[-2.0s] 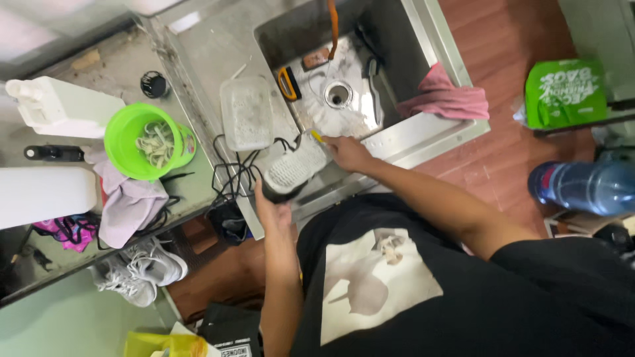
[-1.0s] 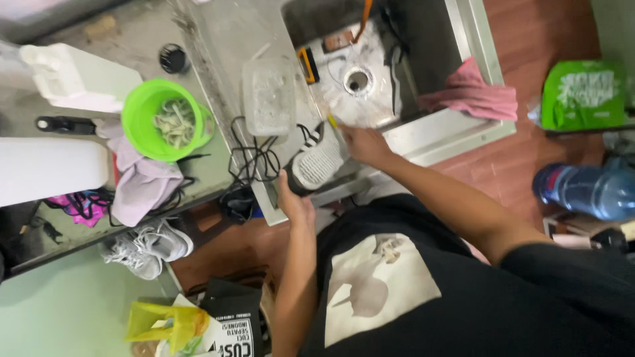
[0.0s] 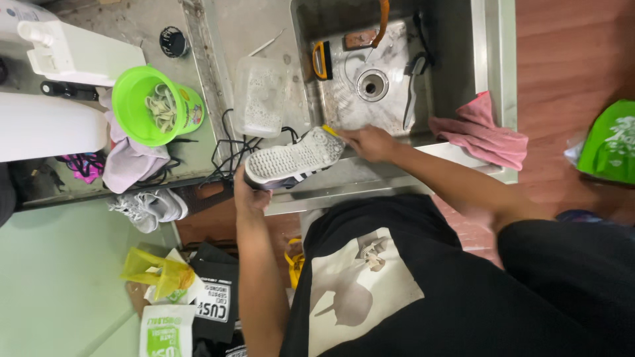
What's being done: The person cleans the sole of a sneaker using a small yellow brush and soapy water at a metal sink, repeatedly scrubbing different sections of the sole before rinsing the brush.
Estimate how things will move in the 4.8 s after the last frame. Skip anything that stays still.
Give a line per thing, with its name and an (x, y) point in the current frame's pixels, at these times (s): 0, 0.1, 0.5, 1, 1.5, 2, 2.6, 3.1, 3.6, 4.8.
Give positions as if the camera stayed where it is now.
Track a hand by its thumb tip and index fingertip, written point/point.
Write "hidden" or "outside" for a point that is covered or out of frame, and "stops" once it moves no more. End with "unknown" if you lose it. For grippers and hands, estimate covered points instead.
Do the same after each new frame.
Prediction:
black sneaker with white stripes: (294, 160) (296, 163) (303, 168) stops
small yellow brush: (336, 134) (344, 148) (336, 140) (333, 148) (328, 137) (334, 148) (332, 141) (333, 140) (334, 145) (333, 138)
left hand: (250, 155)/(259, 158) (252, 160)/(263, 160) (263, 177)/(273, 178) (268, 181)/(278, 184) (266, 177)/(276, 179) (264, 178)/(276, 180) (265, 176)/(273, 176) (265, 176)/(275, 174) (264, 178)/(274, 177) (263, 181)/(274, 182)
right hand: (347, 140)/(333, 133) (352, 153)/(339, 146) (342, 145)/(334, 137) (343, 154)/(332, 146) (335, 145)/(329, 141) (345, 158)/(335, 150) (340, 148)/(332, 142) (339, 142)/(328, 135) (341, 152)/(330, 143) (339, 145)/(326, 135)

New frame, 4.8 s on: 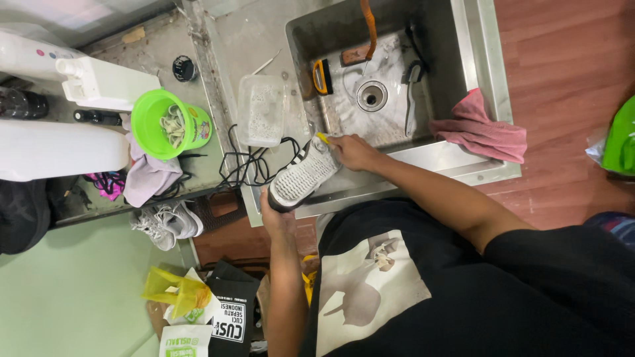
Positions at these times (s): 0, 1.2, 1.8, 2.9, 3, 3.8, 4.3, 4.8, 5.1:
black sneaker with white stripes: (303, 175) (297, 199) (300, 195) (300, 191) (300, 193) (305, 194) stops
small yellow brush: (329, 142) (344, 159) (353, 161) (348, 130) (350, 127) (353, 134) (355, 143) (362, 143) (365, 138)
left hand: (264, 185)/(275, 186) (260, 213)/(275, 211) (260, 214)/(274, 209) (258, 213)/(270, 209) (257, 212)/(270, 208) (261, 215)/(272, 210) (262, 218)/(273, 212) stops
right hand: (335, 147)/(323, 140) (323, 168)/(339, 169) (331, 167)/(347, 171) (326, 142)/(343, 144) (329, 134)/(346, 137) (333, 142)/(345, 146) (334, 153)/(348, 156) (342, 152)/(354, 156) (343, 145)/(356, 151)

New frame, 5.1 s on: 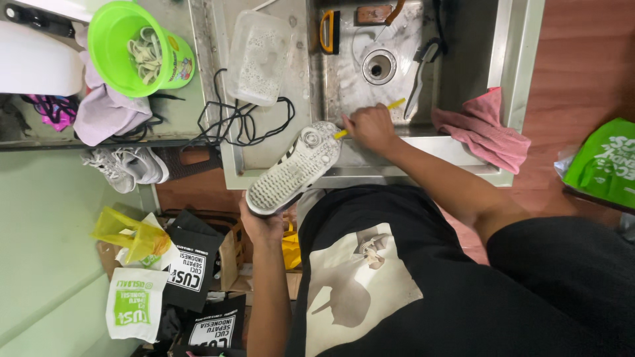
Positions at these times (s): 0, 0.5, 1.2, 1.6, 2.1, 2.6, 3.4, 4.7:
small yellow brush: (368, 119) (366, 134) (344, 150) (371, 130) (354, 122) (344, 114) (349, 110) (362, 111)
left hand: (245, 189)/(256, 184) (251, 193)/(258, 191) (261, 177)/(271, 178) (257, 183)/(267, 185) (248, 184)/(263, 181) (245, 181)/(258, 176) (249, 187)/(259, 179) (252, 183)/(262, 185)
right hand: (343, 122)/(355, 130) (341, 135)/(354, 144) (320, 146)/(336, 159) (350, 123)/(363, 135) (332, 122)/(348, 130) (317, 113)/(330, 123) (328, 106)/(340, 113) (337, 110)/(353, 118)

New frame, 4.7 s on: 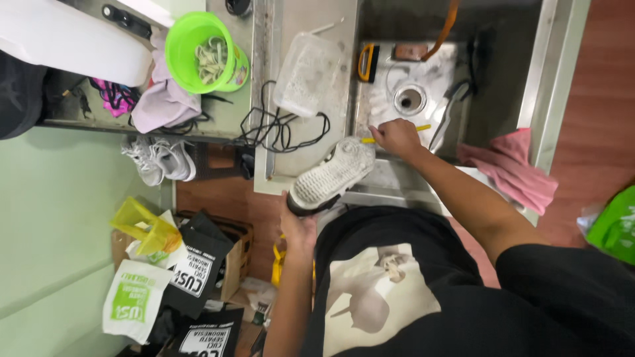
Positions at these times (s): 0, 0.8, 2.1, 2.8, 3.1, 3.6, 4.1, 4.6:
small yellow brush: (395, 134) (372, 153) (363, 158) (367, 174) (363, 168) (396, 151) (373, 173) (405, 154)
left hand: (284, 187)/(291, 192) (285, 182)/(290, 188) (294, 174)/(306, 178) (305, 179)/(312, 180) (301, 177)/(311, 179) (301, 183)/(304, 185) (304, 180)/(316, 179) (310, 183)/(315, 182)
right hand: (371, 130)/(385, 140) (346, 152)/(361, 162) (341, 155)/(360, 167) (345, 170)/(362, 182) (352, 154)/(371, 169) (372, 145)/(384, 157) (354, 164)/(370, 175) (378, 144)/(391, 159)

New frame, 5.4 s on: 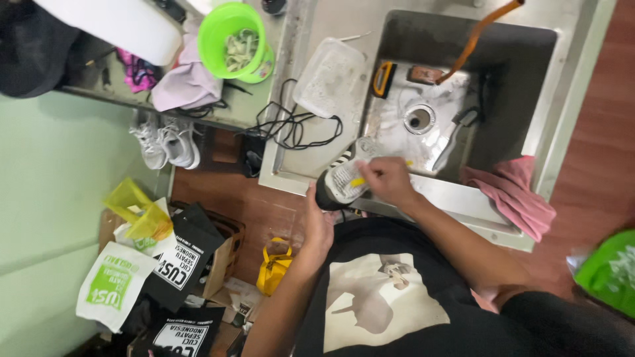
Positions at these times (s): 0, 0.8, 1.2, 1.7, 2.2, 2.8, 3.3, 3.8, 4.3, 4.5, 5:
black sneaker with white stripes: (344, 178) (351, 174) (345, 176) (329, 173) (347, 161) (413, 98) (412, 92) (422, 95) (433, 105) (437, 110) (432, 115)
small yellow brush: (380, 173) (387, 144) (397, 151) (402, 150) (417, 119) stops
orange faucet hose: (472, 40) (472, 40) (472, 40) (472, 40) (472, 40) (528, 64) (587, 20) (579, 34) (564, 56) (557, 67) (534, 79)
left hand: (315, 178)/(322, 179) (315, 172)/(320, 175) (307, 176)/(312, 183) (285, 172)/(294, 179) (300, 159)/(320, 164) (443, 107)/(408, 107) (436, 119)/(412, 107) (438, 129)/(414, 118) (437, 153)/(430, 141) (437, 155)/(428, 148) (434, 145)/(422, 135)
right hand: (359, 164)/(376, 180) (365, 137)/(377, 149) (375, 143)/(386, 153) (384, 139)/(395, 152) (411, 115)/(404, 109) (483, 138)/(479, 143) (471, 143)/(475, 146) (458, 133)/(464, 143) (457, 113)/(461, 122) (456, 107)/(459, 116) (453, 117)/(456, 124)

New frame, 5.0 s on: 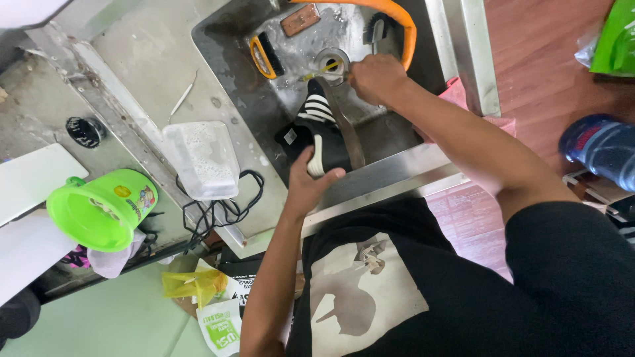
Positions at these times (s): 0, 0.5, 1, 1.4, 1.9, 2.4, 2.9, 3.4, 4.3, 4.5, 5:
black sneaker with white stripes: (321, 129) (293, 122) (280, 119) (296, 125) (279, 164) (228, 275) (242, 300) (296, 225) (280, 220) (283, 220) (276, 221)
small yellow brush: (319, 71) (319, 71) (319, 71) (319, 71) (319, 71) (319, 71) (319, 71) (319, 71) (339, 42) (333, 37) (356, 57)
orange faucet hose: (399, 14) (406, 47) (398, 48) (410, 51) (381, 36) (321, 15) stops
left hand: (343, 170)/(328, 150) (283, 116)/(276, 113) (225, 128)/(245, 111) (243, 132)/(261, 116) (194, 214)/(223, 193) outside/(131, 335) outside/(177, 341) (261, 272)/(269, 249) (243, 272)/(251, 243) (244, 271)/(252, 244) (244, 265)/(252, 238)
right hand: (351, 79)/(361, 78) (346, 132)/(350, 124) (366, 127)/(376, 125) (342, 137)/(342, 130) (375, 79)/(371, 76) (318, 167)/(326, 155) (367, 120)/(371, 102) (351, 94)/(352, 83) (335, 15)/(339, 19) (328, 14)/(326, 17) (352, 41)/(349, 44)

